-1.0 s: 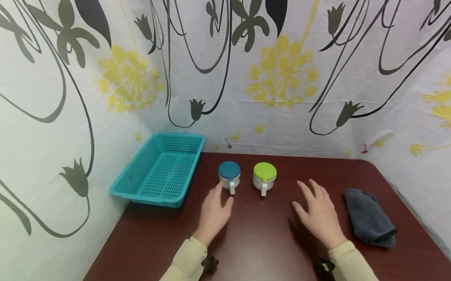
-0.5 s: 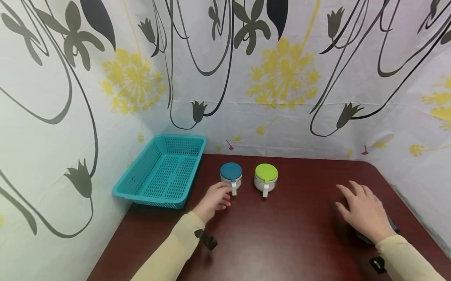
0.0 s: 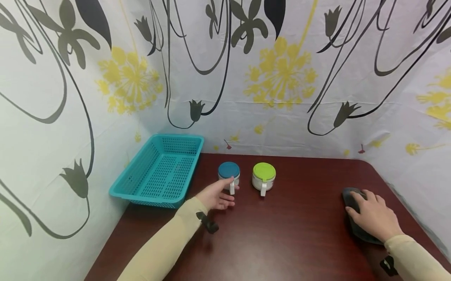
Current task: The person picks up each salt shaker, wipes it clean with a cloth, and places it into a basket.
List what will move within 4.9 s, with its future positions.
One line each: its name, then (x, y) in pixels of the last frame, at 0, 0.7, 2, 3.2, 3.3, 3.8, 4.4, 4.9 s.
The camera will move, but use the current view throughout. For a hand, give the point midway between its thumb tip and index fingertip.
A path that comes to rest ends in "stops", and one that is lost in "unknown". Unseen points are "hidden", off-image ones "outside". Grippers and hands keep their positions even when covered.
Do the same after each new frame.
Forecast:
white salt shaker with blue lid: (229, 175) (232, 177) (236, 177) (242, 178) (242, 178) (242, 176) (244, 186) (249, 187)
dark gray cloth: (359, 215) (361, 213) (301, 202) (254, 203) (253, 205) (253, 205) (264, 201) (266, 201)
left hand: (239, 183) (235, 180) (234, 184) (237, 187) (237, 186) (236, 185) (240, 191) (244, 193)
right hand: (352, 202) (355, 201) (300, 190) (255, 206) (255, 208) (256, 207) (266, 184) (272, 177)

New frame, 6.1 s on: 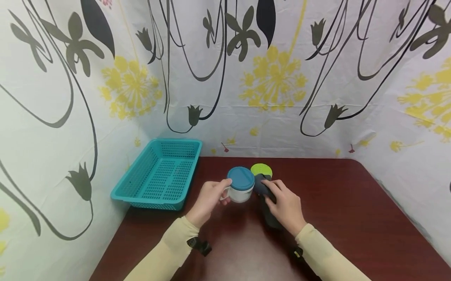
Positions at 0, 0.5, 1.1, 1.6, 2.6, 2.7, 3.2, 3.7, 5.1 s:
white salt shaker with blue lid: (240, 184) (243, 190) (245, 191) (245, 193) (246, 197) (246, 197) (246, 197) (246, 198) (249, 208)
dark gray cloth: (267, 201) (271, 190) (271, 186) (268, 192) (270, 188) (269, 188) (264, 188) (269, 208) (269, 204)
left hand: (232, 189) (234, 194) (238, 194) (238, 194) (240, 197) (240, 197) (239, 198) (237, 198) (243, 202)
right hand: (267, 188) (275, 185) (273, 183) (270, 195) (270, 185) (269, 185) (264, 182) (263, 193) (258, 192)

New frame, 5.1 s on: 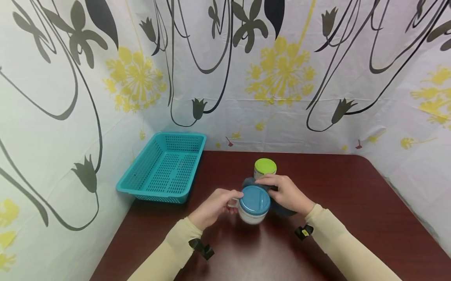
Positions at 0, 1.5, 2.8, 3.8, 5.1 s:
white salt shaker with blue lid: (254, 204) (259, 218) (248, 191) (250, 197) (253, 198)
dark gray cloth: (273, 201) (271, 201) (270, 207) (260, 190) (263, 184)
left hand: (247, 197) (251, 210) (241, 189) (248, 199) (250, 203)
right hand: (263, 188) (262, 195) (266, 186) (260, 177) (259, 171)

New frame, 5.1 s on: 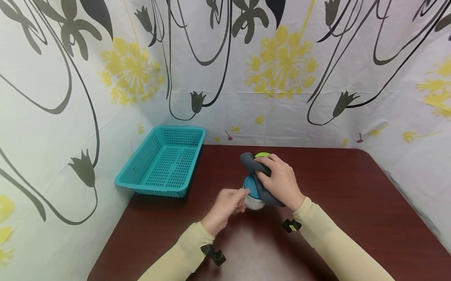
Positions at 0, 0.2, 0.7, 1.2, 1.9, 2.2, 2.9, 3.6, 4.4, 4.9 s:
white salt shaker with blue lid: (252, 193) (249, 193) (248, 197) (249, 191) (234, 167) (224, 159) (189, 128) (172, 130) (168, 146) (169, 147)
dark gray cloth: (262, 179) (255, 183) (254, 189) (263, 179) (297, 182) (309, 190) (334, 199) (349, 206) (345, 212) (345, 214)
left hand: (249, 198) (249, 197) (247, 198) (244, 199) (223, 173) (214, 164) (184, 127) (165, 127) (162, 143) (162, 147)
right hand: (259, 166) (253, 172) (251, 177) (263, 165) (299, 167) (309, 175) (335, 185) (349, 191) (345, 198) (344, 199)

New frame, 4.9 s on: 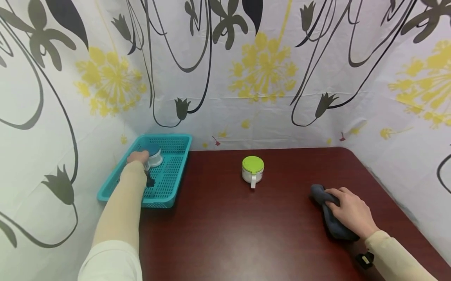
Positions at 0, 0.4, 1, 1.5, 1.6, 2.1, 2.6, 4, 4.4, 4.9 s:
white salt shaker with green lid: (252, 169) (252, 169) (252, 169) (252, 169) (252, 169) (252, 169) (254, 173) (240, 167) (236, 167) (235, 167)
dark gray cloth: (331, 212) (329, 214) (325, 215) (323, 216) (323, 216) (311, 214) (294, 209) (258, 179) stops
left hand: (147, 156) (151, 149) (196, 148) (247, 177) (251, 180) (257, 179) (260, 176) (248, 173) (244, 172) (240, 171)
right hand: (330, 198) (326, 199) (324, 202) (322, 204) (322, 204) (310, 201) (291, 195) (260, 175) (259, 176) (259, 179)

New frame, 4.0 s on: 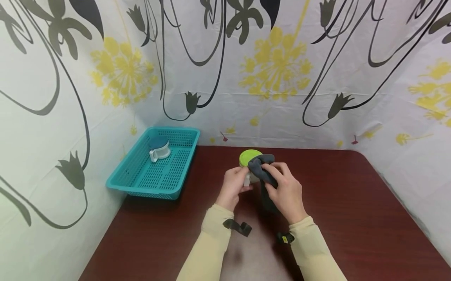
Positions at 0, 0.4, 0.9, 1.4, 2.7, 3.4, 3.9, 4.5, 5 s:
white salt shaker with green lid: (249, 164) (245, 163) (244, 162) (245, 163) (253, 168) (253, 170) stops
dark gray cloth: (265, 178) (263, 178) (263, 179) (262, 186) (272, 192) (273, 192) (279, 184) (277, 188) (275, 190)
right hand: (268, 174) (266, 175) (266, 178) (267, 182) (277, 174) (279, 173) (283, 165) (279, 169) (277, 172)

